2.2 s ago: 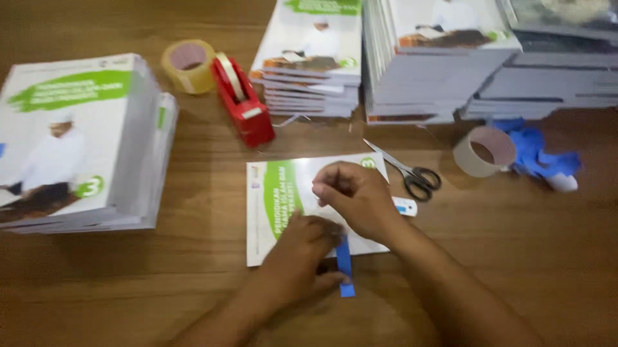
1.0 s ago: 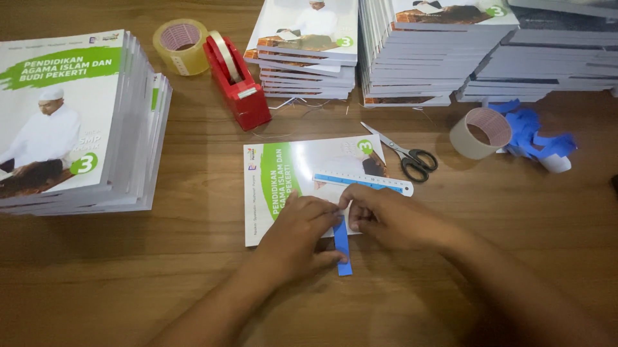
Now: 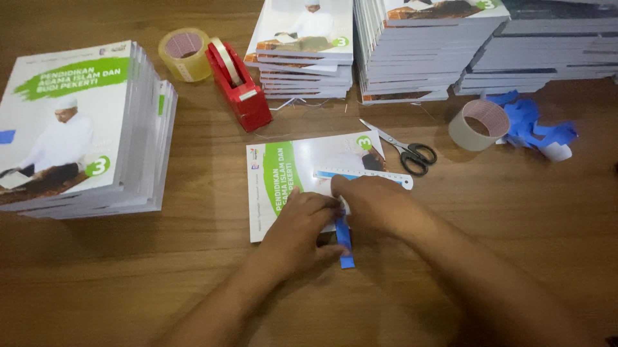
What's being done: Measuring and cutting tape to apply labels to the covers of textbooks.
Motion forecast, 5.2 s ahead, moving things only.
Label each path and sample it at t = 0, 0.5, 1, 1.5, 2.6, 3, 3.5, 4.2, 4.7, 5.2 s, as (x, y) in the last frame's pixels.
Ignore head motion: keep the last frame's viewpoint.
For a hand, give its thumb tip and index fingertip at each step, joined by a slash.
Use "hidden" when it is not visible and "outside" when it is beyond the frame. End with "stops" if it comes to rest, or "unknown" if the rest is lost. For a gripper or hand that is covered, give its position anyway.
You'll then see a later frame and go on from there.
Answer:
wide clear tape roll: (479, 125) (479, 125) (479, 125) (496, 128) (362, 181) (360, 185) (345, 210) (335, 212) (338, 210) (310, 187)
left hand: (347, 253)/(341, 217) (343, 249)/(342, 208) (345, 238)/(338, 198) (344, 221)/(338, 185) (348, 205)/(343, 194) (343, 206)/(341, 201) (312, 212)/(312, 215) (300, 209)/(304, 208) (304, 206)/(301, 188) (274, 184)/(281, 184)
right hand: (355, 213)/(342, 195) (349, 219)/(348, 198) (395, 193)/(392, 182) (484, 151)/(499, 121) (376, 211)/(370, 201) (371, 222)/(370, 205) (365, 237)/(365, 197) (347, 245)/(349, 205) (346, 241)/(346, 205) (383, 189)/(384, 163)

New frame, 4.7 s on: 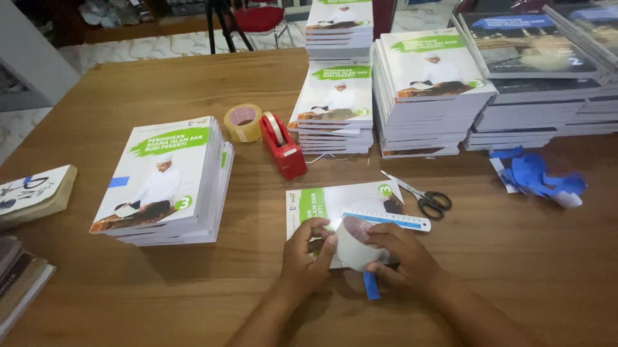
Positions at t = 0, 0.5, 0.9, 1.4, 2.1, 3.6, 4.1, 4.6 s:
white and green textbook: (345, 222) (345, 222) (345, 222) (350, 222) (349, 220) (350, 205) (356, 216) (356, 216)
blue and white ruler: (386, 220) (385, 217) (389, 199) (389, 189) (391, 182) (405, 181) stops
wide clear tape roll: (361, 243) (339, 224) (354, 228) (367, 235) (376, 240) (390, 267) (401, 307) (412, 304)
left hand: (332, 238)/(330, 223) (308, 222)/(312, 222) (319, 223)/(323, 225) (334, 232)/(336, 233) (342, 242)/(345, 242) (356, 257)/(358, 258) (374, 283)/(372, 289) (378, 329)/(386, 332)
right hand: (369, 268)/(367, 238) (399, 224)/(397, 203) (394, 225)/(398, 208) (393, 224)/(408, 198) (390, 233)/(401, 200) (403, 220)/(400, 199) (397, 341)/(381, 325) (401, 330)/(409, 281)

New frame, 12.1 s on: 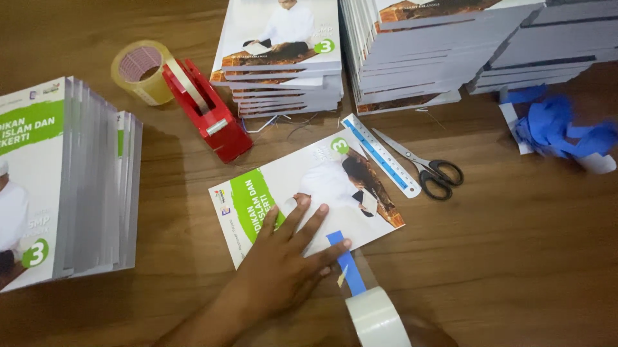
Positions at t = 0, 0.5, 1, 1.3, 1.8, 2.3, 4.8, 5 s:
white and green textbook: (307, 202) (307, 202) (314, 203) (315, 211) (324, 236) outside (343, 307) (341, 311)
blue label strip: (347, 263) (347, 263) (347, 263) (347, 263) (342, 279) outside (336, 258) (325, 253)
wide clear tape roll: hidden hidden (383, 326) (377, 321) outside outside (367, 300) (357, 290)
left hand: (327, 272)/(347, 244) (328, 268)/(336, 225) (323, 279)/(331, 218) (319, 275)/(319, 241) (299, 293)/(298, 272) outside (325, 322)/(339, 233) (323, 322)/(326, 232)

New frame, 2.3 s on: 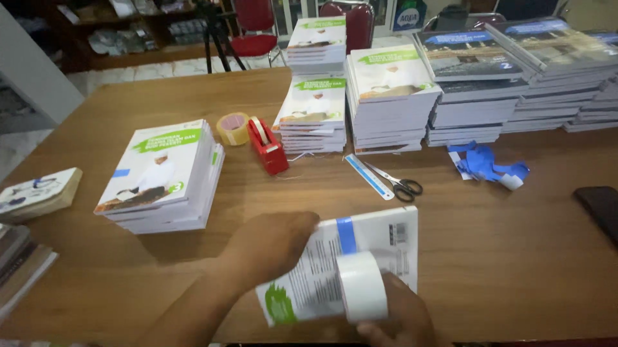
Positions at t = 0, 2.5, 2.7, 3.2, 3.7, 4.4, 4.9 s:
white and green textbook: (338, 266) (343, 248) (342, 250) (351, 272) (381, 267) (378, 271) (378, 271)
blue label strip: (347, 234) (340, 222) (333, 220) (312, 257) (367, 296) (364, 305) (364, 305)
wide clear tape roll: (362, 286) (362, 264) (353, 244) (340, 233) (366, 252) (368, 259) (367, 260)
left hand: (309, 235)/(302, 238) (332, 257)/(342, 209) (330, 253)/(334, 207) (328, 296)/(301, 247) outside/(363, 301) (372, 322)/(365, 288) (361, 294)/(367, 231)
right hand: (361, 326)/(360, 280) (360, 294)/(364, 266) (351, 278)/(363, 242) (356, 237)/(361, 215) (374, 243)/(368, 240) (375, 250)/(370, 237) (388, 231)/(381, 222)

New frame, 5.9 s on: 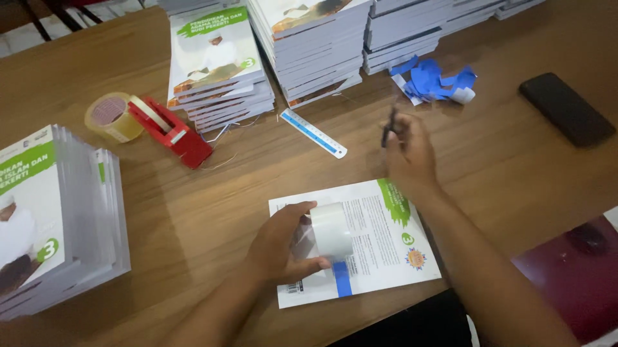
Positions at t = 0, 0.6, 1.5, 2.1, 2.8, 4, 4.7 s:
wide clear tape roll: (328, 231) (325, 231) (325, 229) (324, 229) (324, 229) (303, 193) (366, 107)
black-handled scissors: (390, 127) (407, 260) (377, 254) (374, 254) (375, 252) (385, 213) (393, 103)
left hand: (330, 265)/(314, 203) (323, 252)/(309, 211) (320, 251)/(309, 208) (320, 249)/(309, 208) (320, 249)/(309, 209) (287, 197)/(290, 189) (379, 127)/(357, 76)
right hand: (386, 134)/(388, 123) (429, 298)/(421, 257) (411, 276)/(417, 250) (404, 274)/(415, 247) (400, 276)/(415, 246) (405, 228)/(403, 206) (406, 115)/(410, 106)

